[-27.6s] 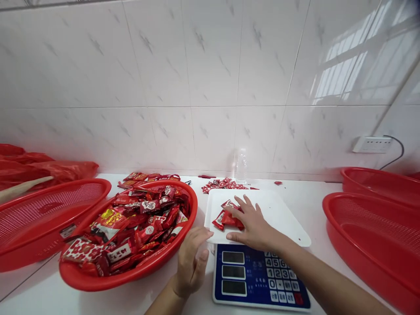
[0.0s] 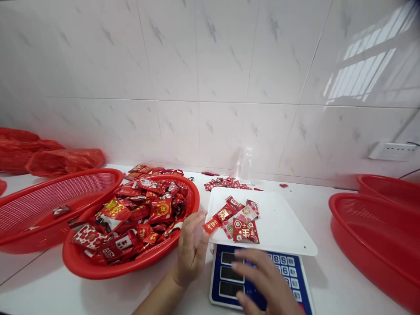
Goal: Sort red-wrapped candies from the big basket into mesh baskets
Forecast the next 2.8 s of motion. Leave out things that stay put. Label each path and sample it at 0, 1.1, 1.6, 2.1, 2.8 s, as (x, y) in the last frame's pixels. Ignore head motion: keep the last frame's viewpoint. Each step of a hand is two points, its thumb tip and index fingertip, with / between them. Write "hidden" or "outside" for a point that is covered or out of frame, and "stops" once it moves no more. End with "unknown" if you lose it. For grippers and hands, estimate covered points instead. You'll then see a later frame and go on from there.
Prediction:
pink and dark red candy packets: (243, 227) (242, 212) (320, 188) hidden hidden
small bunch of red and maroon candies: (225, 214) (225, 214) (225, 214) (225, 214) (211, 214)
left hand: (204, 234)/(204, 216) (212, 232)/(208, 209) (209, 230)/(208, 210) (207, 229)/(205, 210) (204, 232)/(200, 209)

